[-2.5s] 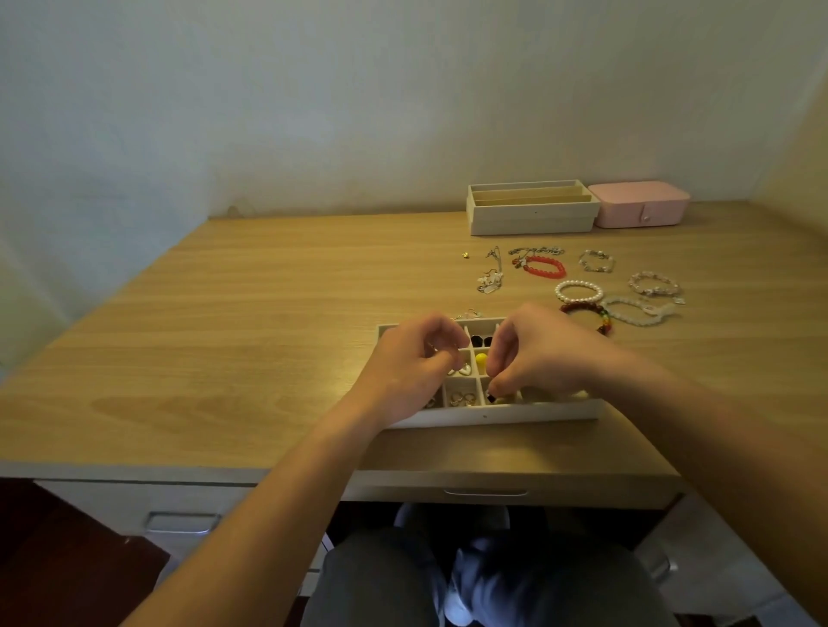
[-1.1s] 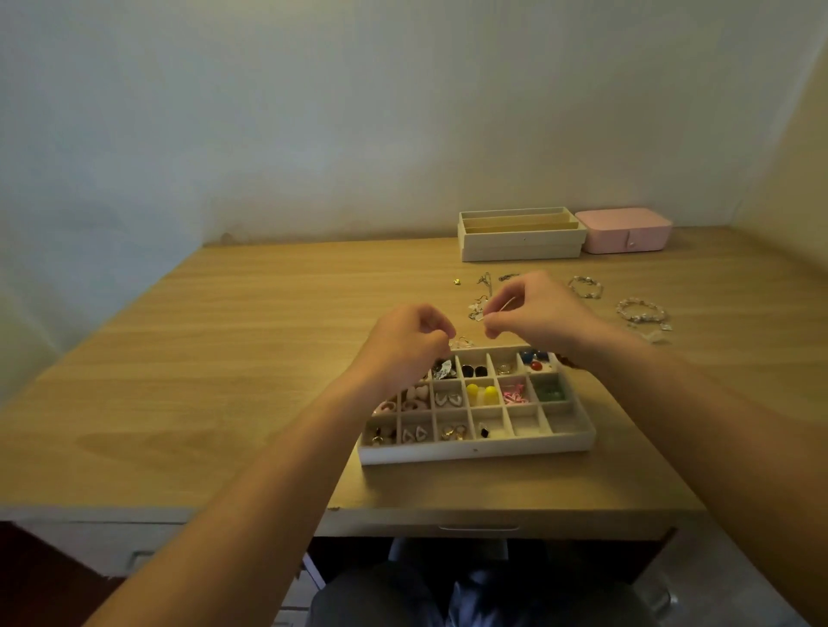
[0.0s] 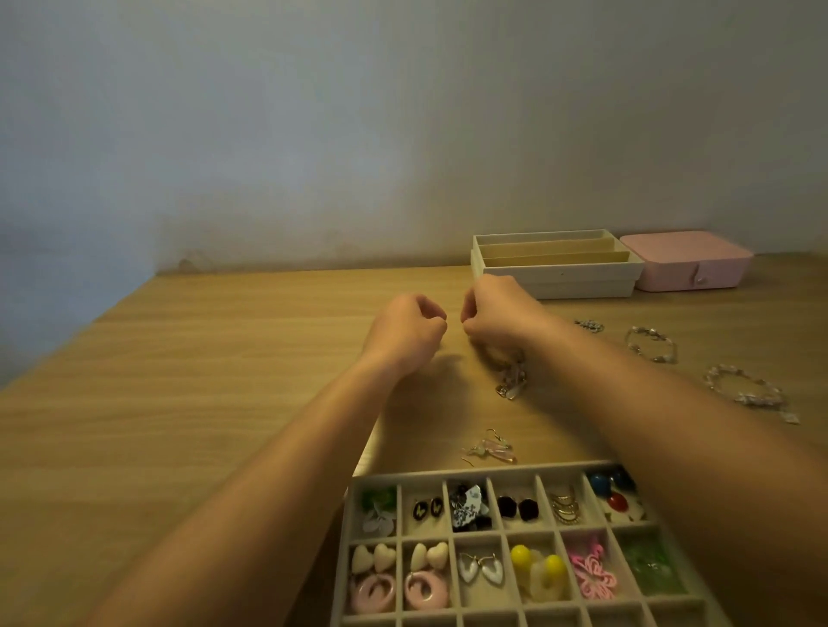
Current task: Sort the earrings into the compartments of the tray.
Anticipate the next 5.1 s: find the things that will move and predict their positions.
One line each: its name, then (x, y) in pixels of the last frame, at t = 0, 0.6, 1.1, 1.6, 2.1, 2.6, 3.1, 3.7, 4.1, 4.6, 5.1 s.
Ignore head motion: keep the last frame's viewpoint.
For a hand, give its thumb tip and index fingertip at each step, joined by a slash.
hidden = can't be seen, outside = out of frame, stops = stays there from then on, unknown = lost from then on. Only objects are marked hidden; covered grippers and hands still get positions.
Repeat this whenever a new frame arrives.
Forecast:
black diamond-shaped earring: hidden (488, 333) (530, 374) (560, 479) outside outside outside outside stops
left hand: (434, 322)/(446, 317) (490, 335)/(468, 314) (536, 381)/(532, 365) (552, 476)/(512, 436) (509, 539)/(512, 528) (502, 548)/(505, 543) (502, 549)/(508, 548) (519, 616)/outside (497, 592)/outside (511, 601)/outside (531, 604)/outside
right hand: (471, 322)/(462, 323) (496, 328)/(487, 313) (531, 377)/(517, 351) (556, 459)/(529, 458) (575, 609)/(555, 623) (552, 620)/outside (547, 623)/outside (582, 597)/(546, 614) (595, 624)/outside (583, 624)/outside (594, 609)/(556, 614)

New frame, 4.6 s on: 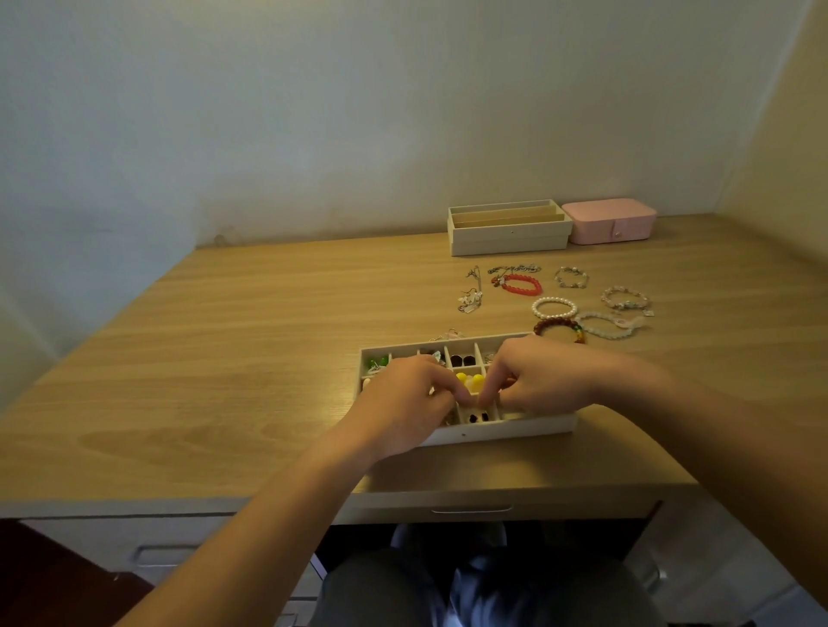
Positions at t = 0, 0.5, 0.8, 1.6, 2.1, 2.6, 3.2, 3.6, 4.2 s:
left hand: (450, 388)/(476, 400) (461, 389)/(487, 403) (465, 388)/(493, 401) (451, 387)/(474, 403) (452, 392)/(481, 404) (471, 404)/(479, 408) (455, 375)/(459, 381) (452, 380)/(457, 388) (473, 405)/(476, 400)
right hand: (488, 396)/(466, 408) (492, 385)/(474, 394) (493, 383)/(476, 394) (490, 391)/(472, 405) (496, 400)/(471, 411) (481, 410)/(468, 412) (485, 398)/(481, 407) (473, 388)/(474, 402) (484, 370)/(482, 375)

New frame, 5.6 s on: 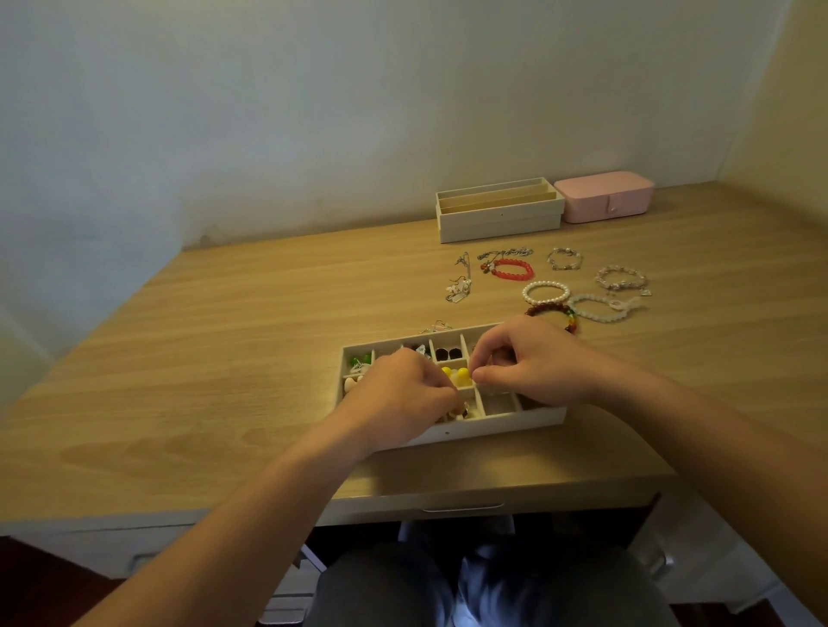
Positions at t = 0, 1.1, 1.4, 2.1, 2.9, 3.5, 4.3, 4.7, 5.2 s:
black diamond-shaped earring: hidden hidden hidden (448, 354) (439, 344) (458, 390) (467, 402) (470, 401) (461, 405)
left hand: (459, 393)/(464, 407) (454, 396)/(452, 387) (449, 395)/(450, 383) (440, 348)/(438, 347) (444, 354)/(448, 348) (423, 366)/(417, 358) (430, 365)/(426, 361) (433, 364)/(430, 359) (429, 366)/(439, 364)
right hand: (468, 374)/(467, 379) (466, 377)/(467, 384) (468, 375)/(469, 383) (452, 353)/(450, 350) (444, 341)/(437, 335) (457, 388)/(452, 374) (465, 393)/(458, 380) (467, 388)/(460, 381) (476, 370)/(476, 357)

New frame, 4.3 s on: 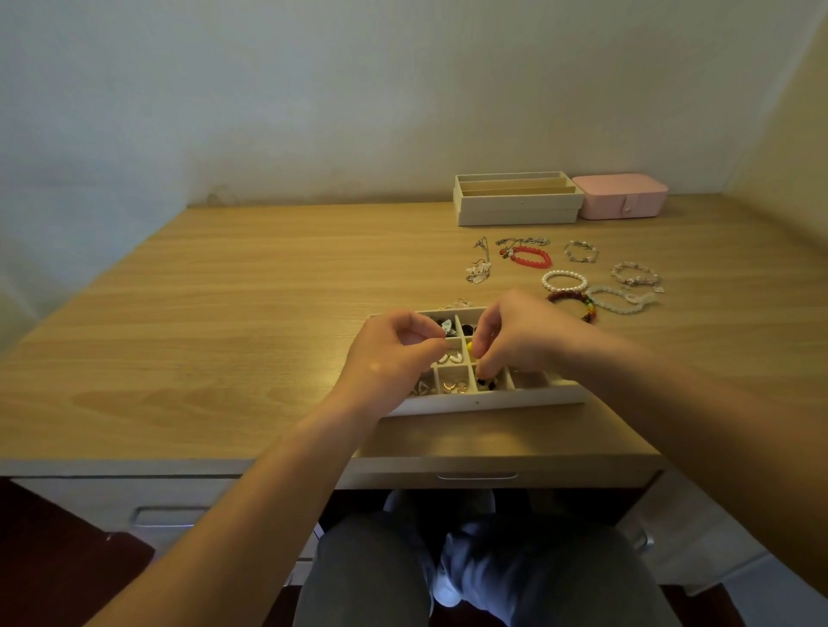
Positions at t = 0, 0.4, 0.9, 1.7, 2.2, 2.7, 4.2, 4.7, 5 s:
thin silver chain necklace: (483, 247) (483, 247) (483, 247) (483, 247) (483, 247) (470, 249) (456, 264) stops
left hand: (447, 343)/(443, 339) (450, 342)/(448, 337) (446, 344)/(456, 343) (463, 273)/(458, 265) (469, 274)/(464, 273) (468, 237)/(467, 240) (446, 233)/(450, 233) (449, 238)/(453, 238) (441, 234)/(448, 233)
right hand: (477, 375)/(471, 361) (479, 370)/(473, 362) (490, 352)/(492, 340) (495, 252)/(483, 252) (483, 256)/(471, 254) (470, 250)/(463, 239) (448, 241)/(449, 244) (456, 245)/(454, 254) (452, 246)/(452, 254)

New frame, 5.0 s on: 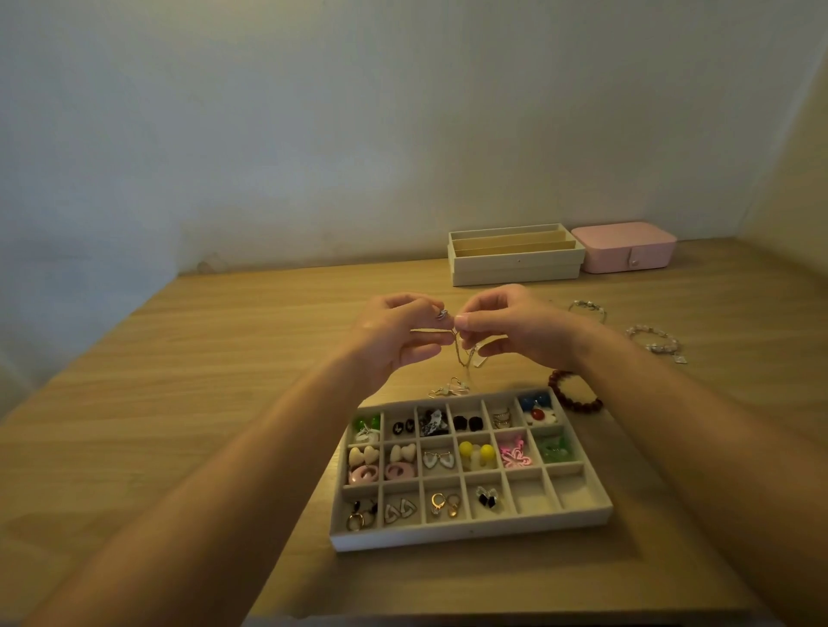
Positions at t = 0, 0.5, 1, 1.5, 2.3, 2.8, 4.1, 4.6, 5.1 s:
thin silver chain necklace: (459, 343) (452, 339) (443, 326) (438, 332) (445, 330) (458, 372) (488, 389) stops
clear dangling earring: (470, 346) (470, 346) (470, 346) (470, 346) (470, 346) (470, 346) (466, 304) (481, 352) (503, 404)
left hand: (438, 311)/(446, 307) (445, 305)/(452, 315) (394, 270)/(399, 300) (364, 284)/(368, 308) (380, 321)/(390, 320) (415, 351)/(419, 342) (453, 319)/(456, 311) (466, 335)/(461, 331) (481, 388)/(485, 380)
right hand: (452, 323)/(452, 330) (449, 302)/(445, 310) (496, 263)/(484, 278) (487, 301)/(481, 294) (549, 286)/(530, 294) (501, 336)/(500, 341) (476, 293)/(477, 281) (499, 361)/(473, 351) (527, 417)/(509, 412)

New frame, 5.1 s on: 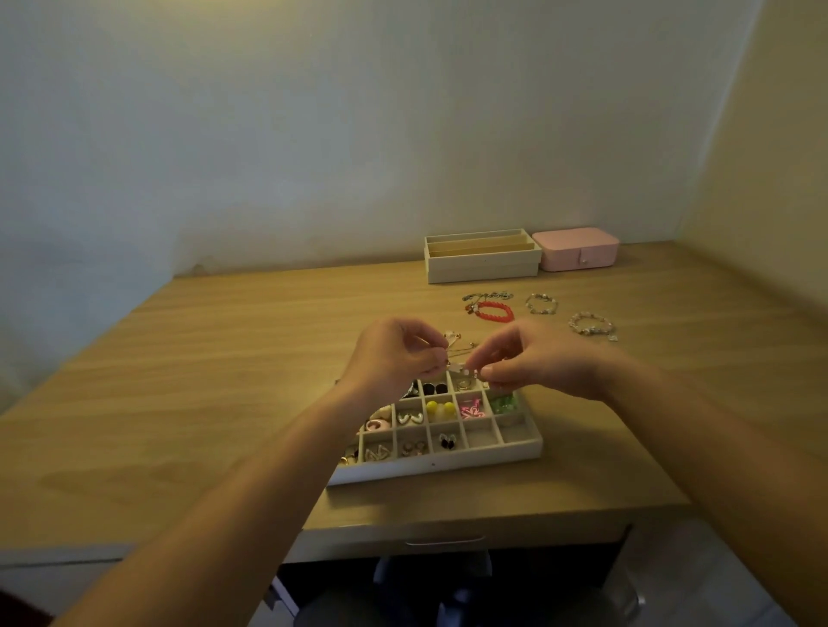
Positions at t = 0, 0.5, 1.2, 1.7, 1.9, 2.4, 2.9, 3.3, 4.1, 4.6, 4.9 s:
clear dangling earring: (463, 371) (477, 425) (481, 435) (489, 435) (495, 434) (488, 437) (481, 441) stops
clear dangling earring: (452, 337) (452, 337) (452, 337) (452, 337) (452, 337) (452, 337) (452, 337) (452, 337) (446, 340) (432, 321) (452, 334)
left hand: (443, 356)/(446, 349) (452, 396)/(457, 392) (470, 418)/(469, 398) (483, 418)/(480, 401) (479, 420)/(485, 400) (450, 428)/(474, 422) (447, 424)/(471, 416) (438, 404)/(463, 399) (413, 317)/(418, 312) (425, 323)/(426, 300) (442, 319)/(440, 314)
right hand: (479, 377)/(465, 374) (489, 412)/(467, 419) (499, 423)/(475, 426) (497, 410)/(480, 426) (502, 401)/(491, 416) (505, 415)/(471, 420) (495, 395)/(466, 403) (492, 389)/(462, 398) (440, 329)/(440, 324) (427, 307)/(428, 305) (437, 310)/(437, 309)

